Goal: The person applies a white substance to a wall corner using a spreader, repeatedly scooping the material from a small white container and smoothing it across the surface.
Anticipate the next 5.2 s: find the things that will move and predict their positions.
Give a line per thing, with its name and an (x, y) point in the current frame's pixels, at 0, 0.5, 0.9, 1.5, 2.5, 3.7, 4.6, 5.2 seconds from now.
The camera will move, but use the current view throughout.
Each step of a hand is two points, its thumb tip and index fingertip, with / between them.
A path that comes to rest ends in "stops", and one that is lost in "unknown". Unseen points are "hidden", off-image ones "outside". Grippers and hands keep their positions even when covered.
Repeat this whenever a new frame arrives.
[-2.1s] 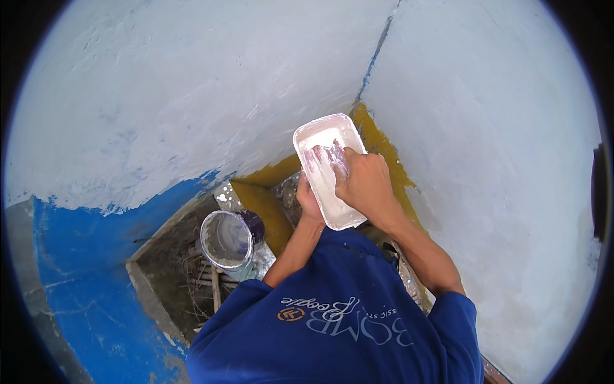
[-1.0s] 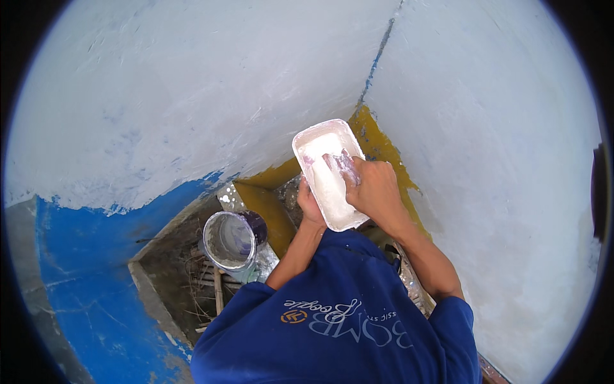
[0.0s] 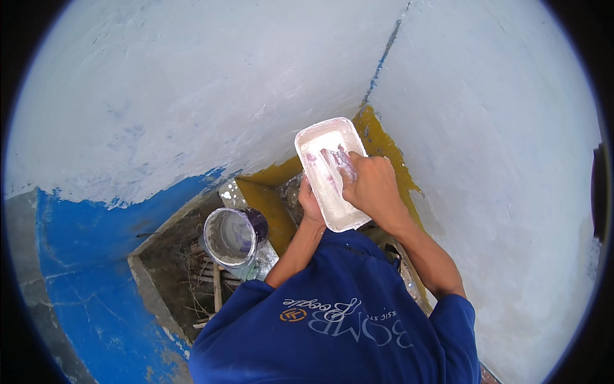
red putty spreader: (340, 163) (335, 155) (345, 150) (339, 172) (340, 162) (338, 162) (337, 162) (326, 173)
right hand: (346, 174)/(351, 170) (341, 168)/(348, 164) (350, 160)/(356, 161) (344, 181)/(350, 178) (343, 173)/(351, 170) (349, 176)/(349, 169) (338, 177)/(343, 172) (332, 183)/(339, 181)

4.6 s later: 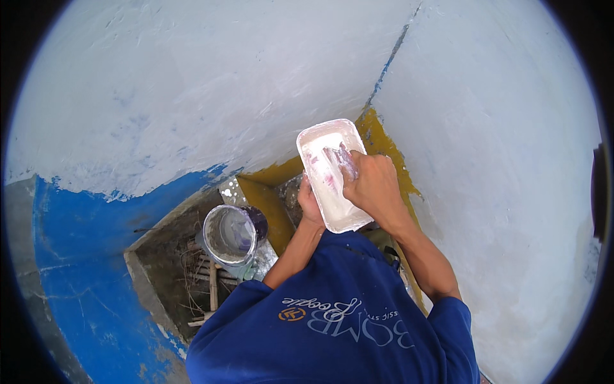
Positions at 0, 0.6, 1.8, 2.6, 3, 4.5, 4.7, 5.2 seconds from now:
red putty spreader: (342, 162) (330, 172) (340, 173) (335, 168) (329, 174) (350, 163) (343, 177) (328, 177)
right hand: (342, 177)/(347, 172) (336, 183)/(344, 181) (346, 182)/(351, 181) (336, 186)/(343, 181) (337, 182)/(344, 178) (354, 171)/(359, 170) (346, 184)/(352, 183) (342, 180)/(345, 175)

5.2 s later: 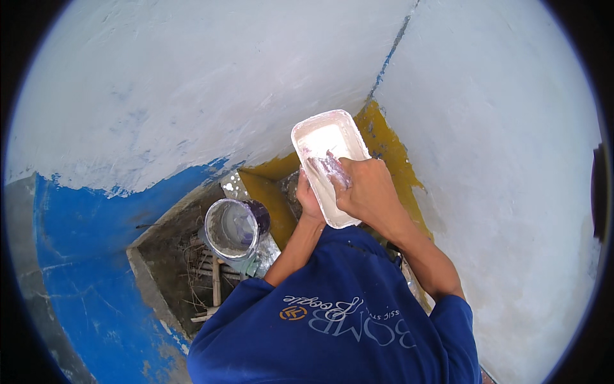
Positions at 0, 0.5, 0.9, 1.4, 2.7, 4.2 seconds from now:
red putty spreader: (330, 169) (326, 166) (343, 147) (338, 164) (335, 157) (330, 171)

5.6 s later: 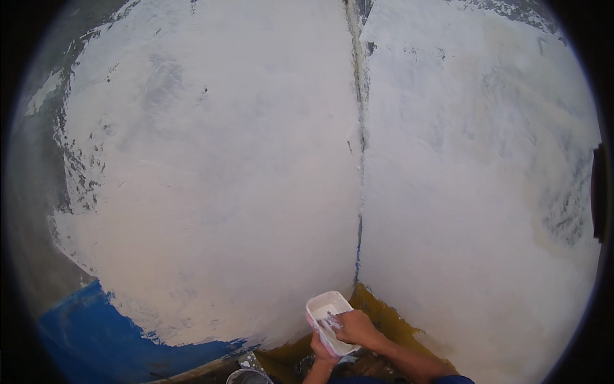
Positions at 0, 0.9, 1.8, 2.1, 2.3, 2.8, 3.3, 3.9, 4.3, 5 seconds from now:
small white and pink putty tub: (333, 324) (356, 319) (357, 323) (359, 323) (356, 324) (359, 319) (360, 323) (361, 328) (360, 329) (366, 332)
red putty spreader: (331, 322) (379, 312) (393, 318) (393, 323) (413, 305) (400, 313) (376, 311) (367, 318) stops
left hand: (316, 328)/(330, 315) (330, 318)/(351, 307) (330, 321)/(353, 310) stops
right hand: (337, 329)/(339, 322) (383, 304)/(381, 304) (400, 324)/(395, 316) (398, 339)/(392, 327) (415, 319)/(412, 307) (404, 320)/(406, 314) (379, 318)/(380, 316) (371, 327)/(375, 326) (370, 331)/(374, 330) (372, 328)/(374, 322)

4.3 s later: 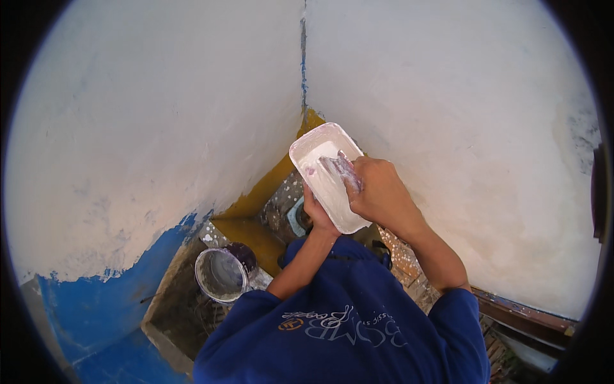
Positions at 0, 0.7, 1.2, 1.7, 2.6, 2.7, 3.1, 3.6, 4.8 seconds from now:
small white and pink putty tub: (333, 178) (338, 180) (341, 173) (316, 200) (329, 175) (333, 175) (333, 179) (328, 182) (319, 184)
red putty spreader: (342, 170) (340, 167) (348, 172) (431, 106) hidden hidden hidden hidden hidden
left hand: (307, 180)/(330, 157) (308, 180)/(330, 163) (309, 174)/(331, 159) (290, 191)/(311, 174) (304, 170)/(330, 156) (306, 170)/(332, 156) (305, 175)/(330, 162) (300, 181)/(322, 168) (293, 187)/(314, 171)
right hand: (351, 182)/(355, 180) (351, 177)/(351, 167) (353, 166)/(349, 159) (465, 99)/(450, 76) unknown

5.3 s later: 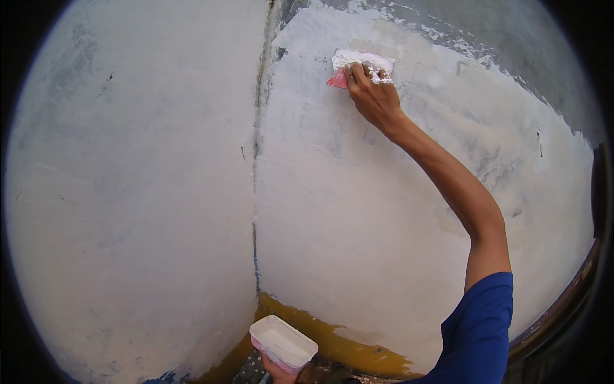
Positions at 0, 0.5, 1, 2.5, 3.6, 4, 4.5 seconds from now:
small white and pink putty tub: (283, 344) (284, 342) hidden (290, 338) (297, 341) (308, 340) (305, 339)
red putty spreader: (362, 70) (403, 16) (340, 74) (360, 114) (414, 98) (404, 88) (421, 102)
right hand: (354, 89)/(351, 82) (390, 21)/(389, 20) (338, 92)/(337, 85) (370, 119)/(366, 115) (414, 108)/(406, 94) (410, 96)/(409, 93) (425, 106)/(423, 101)

